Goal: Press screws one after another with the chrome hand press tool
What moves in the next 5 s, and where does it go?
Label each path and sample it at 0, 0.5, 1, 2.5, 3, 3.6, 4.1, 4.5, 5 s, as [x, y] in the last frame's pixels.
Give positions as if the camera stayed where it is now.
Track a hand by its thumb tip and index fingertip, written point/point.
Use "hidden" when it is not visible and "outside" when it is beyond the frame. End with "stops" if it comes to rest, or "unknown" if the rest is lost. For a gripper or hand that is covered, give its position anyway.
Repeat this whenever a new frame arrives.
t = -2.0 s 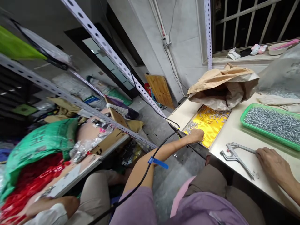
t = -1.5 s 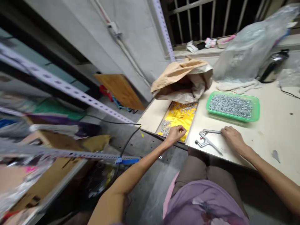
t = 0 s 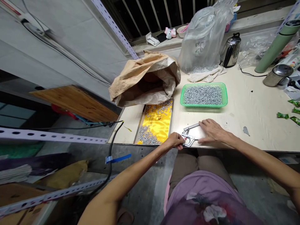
chrome hand press tool: [190, 136] [192, 136] [196, 132] [188, 134] [194, 132] stops
small silver screw: [184, 139] [184, 138] hidden hidden [170, 100] hidden hidden hidden hidden
small silver screw: hidden hidden hidden hidden hidden hidden [165, 130] [176, 132] [189, 135]
left hand: [185, 142]/[184, 143] [185, 137]/[183, 140] [197, 135]/[196, 127] [184, 139]/[183, 141] [169, 105]/[171, 102] [149, 129]/[148, 130] [164, 130]/[165, 131] [180, 135]/[180, 137] [189, 135]/[188, 137]
right hand: [198, 141]/[199, 125] [200, 140]/[200, 132] [200, 133]/[199, 127] [194, 135]/[196, 135] [200, 132]/[202, 135] stops

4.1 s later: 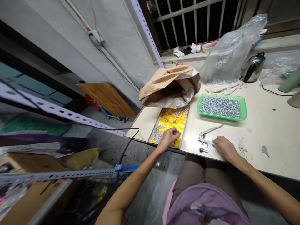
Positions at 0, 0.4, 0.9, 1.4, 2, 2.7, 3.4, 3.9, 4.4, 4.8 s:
chrome hand press tool: [205, 141] [206, 142] [206, 142] [206, 143] [207, 144] [215, 144] [215, 145] [203, 144] [205, 144] [207, 143]
small silver screw: [180, 134] [189, 138] [202, 144] [202, 146] [201, 148] hidden hidden hidden hidden hidden
left hand: [178, 134]/[179, 135] [193, 141]/[192, 144] [202, 143]/[200, 146] [203, 147]/[200, 150] [204, 150]/[200, 152] [213, 149]/[216, 136] [214, 148]/[215, 142] [223, 164]/[223, 154] unknown
right hand: [214, 143]/[214, 146] [214, 144]/[214, 145] [213, 144]/[213, 145] [214, 145]/[214, 146] [216, 150]/[212, 133] [219, 151]/[219, 140] [219, 150]/[220, 143] [208, 139]/[208, 139] [193, 129]/[191, 132] [221, 115]/[217, 112]

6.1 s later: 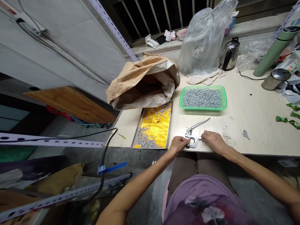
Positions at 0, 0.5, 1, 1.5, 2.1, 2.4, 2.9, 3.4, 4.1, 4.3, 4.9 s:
chrome hand press tool: [193, 137] [194, 139] [194, 138] [194, 138] [201, 137] [200, 138] [191, 140] [187, 145] [189, 141] stops
left hand: [190, 141]/[188, 144] [188, 144]/[186, 147] [189, 145]/[187, 148] [189, 144]/[188, 149] [201, 142]/[202, 131] [200, 141]/[199, 138] [203, 149]/[207, 143] [196, 154]/[200, 152] [147, 119]/[149, 119] [145, 121]/[144, 123] [169, 131]/[169, 133]
right hand: [202, 138]/[203, 141] [203, 139]/[203, 141] [202, 141]/[201, 136] [201, 142]/[199, 126] [204, 143]/[201, 133] [202, 140]/[202, 140] [205, 128]/[204, 128] [181, 138]/[182, 141] [200, 115]/[196, 112] [200, 119]/[197, 117] [199, 143]/[201, 145]

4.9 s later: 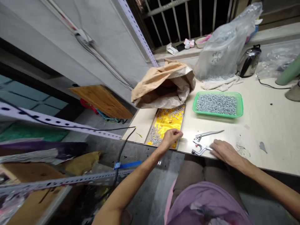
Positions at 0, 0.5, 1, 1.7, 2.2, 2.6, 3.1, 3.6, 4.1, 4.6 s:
chrome hand press tool: [201, 145] [202, 145] [201, 145] [202, 145] [202, 144] [202, 144] [202, 145] [210, 145] [209, 145] [197, 144]
small silver screw: [182, 134] [197, 146] [195, 147] [197, 147] [196, 147] [196, 147] [194, 146] hidden hidden hidden
left hand: [181, 133]/[181, 135] [197, 146]/[194, 150] [198, 148]/[193, 152] [200, 150]/[192, 152] [198, 149]/[192, 153] [198, 149]/[193, 152] [197, 147]/[194, 149] [208, 149]/[211, 138] [208, 147]/[207, 145] [214, 160]/[215, 149]
right hand: [211, 149]/[212, 151] [212, 148]/[212, 150] [212, 148]/[213, 151] [213, 148]/[212, 150] [212, 151]/[210, 131] [212, 149]/[211, 134] [212, 149]/[212, 140] [214, 152]/[215, 142] [212, 147]/[212, 147] [216, 135]/[214, 135]

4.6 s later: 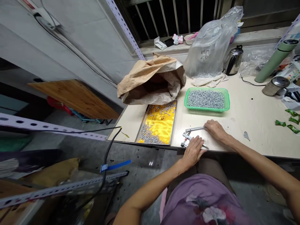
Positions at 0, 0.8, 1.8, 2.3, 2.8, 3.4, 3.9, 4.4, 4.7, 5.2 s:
left hand: [205, 151]/[205, 141] [208, 154]/[205, 140] [141, 126]/[144, 118] [141, 126]/[145, 118] [141, 126]/[144, 117] [141, 126]/[143, 117] [141, 124]/[141, 118] [141, 124]/[142, 119] [139, 124]/[141, 120] [139, 130]/[142, 125]
right hand: [206, 128]/[205, 129] [194, 103]/[192, 104] [149, 109]/[149, 106] [151, 105]/[151, 106] unknown

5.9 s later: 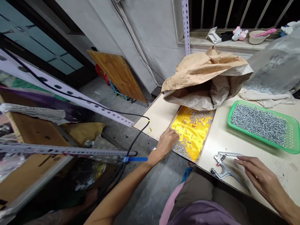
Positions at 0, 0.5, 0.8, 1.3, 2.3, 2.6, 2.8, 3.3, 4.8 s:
left hand: [179, 137]/[178, 139] [180, 135]/[181, 135] [188, 129]/[189, 128] [189, 135]/[190, 137] [215, 166]/[215, 168] [220, 169]/[216, 169] [221, 171]/[216, 171] [219, 170]/[216, 171] [243, 191]/[248, 180]
right hand: [244, 169]/[233, 161] [256, 184]/[245, 175] [262, 190]/[251, 179] [267, 198]/[254, 186] [248, 184]/[244, 185] [250, 182]/[245, 184] [250, 183]/[245, 184] [237, 177]/[240, 152] [250, 169]/[248, 166]

